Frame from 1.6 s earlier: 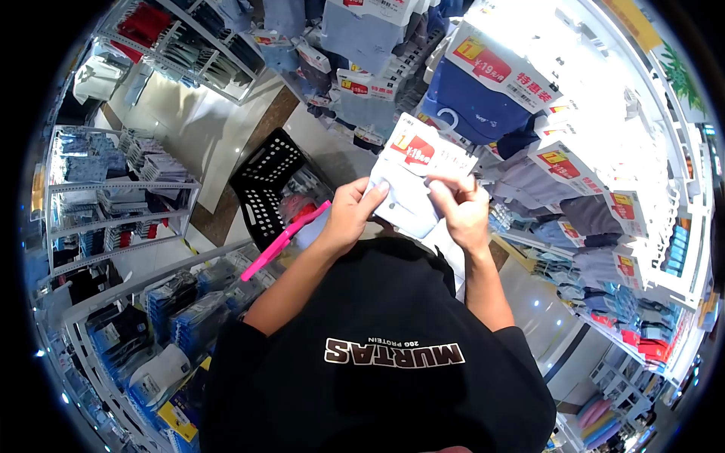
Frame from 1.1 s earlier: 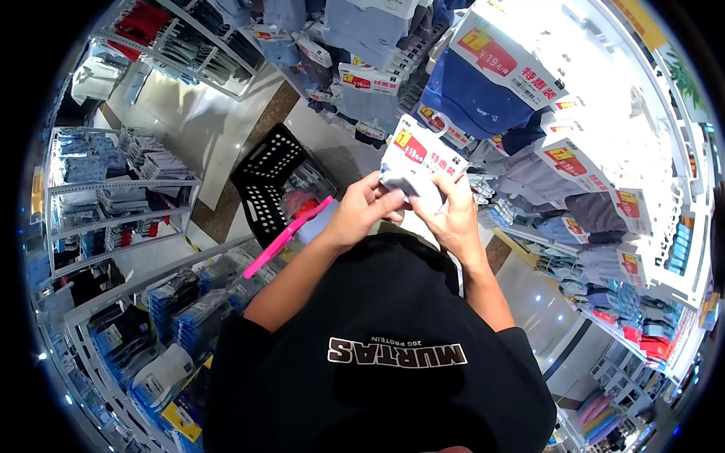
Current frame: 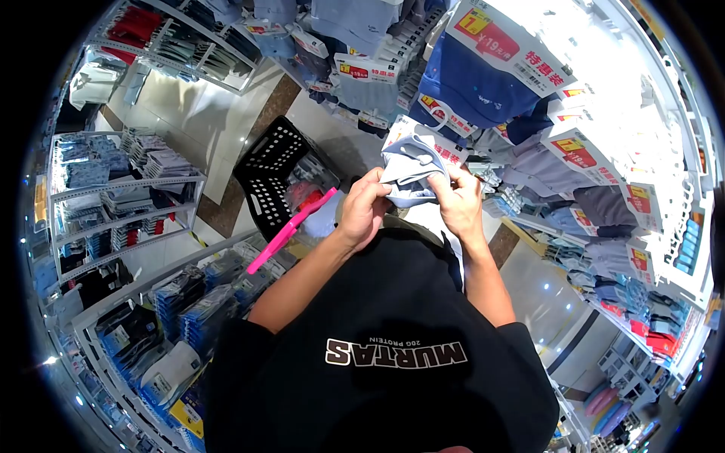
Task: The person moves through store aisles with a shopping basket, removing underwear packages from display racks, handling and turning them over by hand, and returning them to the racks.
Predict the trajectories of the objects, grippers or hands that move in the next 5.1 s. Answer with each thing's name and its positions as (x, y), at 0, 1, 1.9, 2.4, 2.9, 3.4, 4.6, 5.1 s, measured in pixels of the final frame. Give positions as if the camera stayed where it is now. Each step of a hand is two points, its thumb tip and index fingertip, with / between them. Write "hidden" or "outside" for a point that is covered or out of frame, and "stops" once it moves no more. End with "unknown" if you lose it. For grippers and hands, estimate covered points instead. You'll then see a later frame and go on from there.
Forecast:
light blue underwear package: (419, 164) (351, 119) outside stops
light blue underwear package: (275, 10) (275, 10) (275, 10) (275, 10) outside (234, 66) (280, 89) (283, 82)
black shopping basket with pink handle: (285, 183) (269, 178) (218, 131) (187, 114) stops
left hand: (389, 185)/(393, 183) (345, 192)/(349, 193) (266, 152)/(266, 141) (221, 39)/(220, 31) outside (206, 39)/(224, 33) (255, 91)/(264, 89) (256, 94)/(265, 93)
right hand: (430, 175)/(428, 174) (371, 127)/(361, 118) (343, 21)/(343, 6) (273, 112)/(282, 92) (247, 136)/(258, 115) (222, 68)/(257, 16) (273, 88)/(273, 98) (263, 103)/(277, 89)

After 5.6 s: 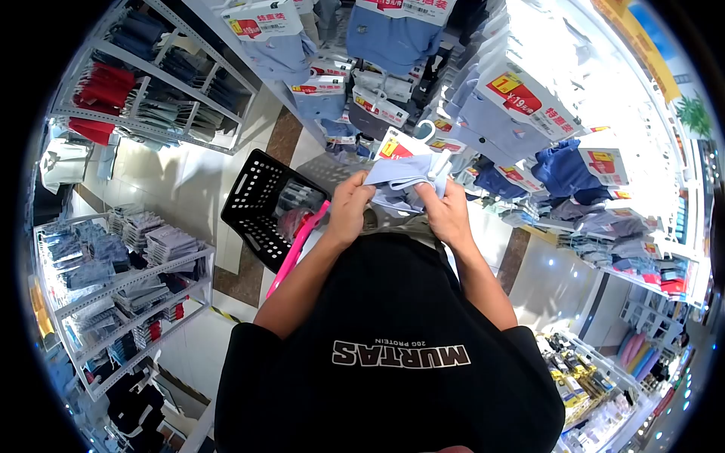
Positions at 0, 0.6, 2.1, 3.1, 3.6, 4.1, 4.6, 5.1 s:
light blue underwear package: (406, 172) (399, 42) (394, 36) stops
light blue underwear package: (272, 40) (272, 40) (407, 172) (400, 167) (396, 172) (374, 157) (262, 47) (268, 51)
left hand: (370, 187)/(377, 192) (265, 97)/(256, 88) (387, 197)/(390, 180) (380, 187)/(388, 182) (369, 196)/(380, 193) (348, 171)/(340, 146) (217, 52)/(230, 45) (239, 50)/(248, 43)
right hand: (416, 185)/(410, 180) (416, 65)/(396, 51) (432, 150)/(429, 141) (407, 191)/(411, 188) (405, 187)/(410, 184) (383, 186)/(377, 177) (378, 196)/(375, 183) (393, 225)/(392, 213)

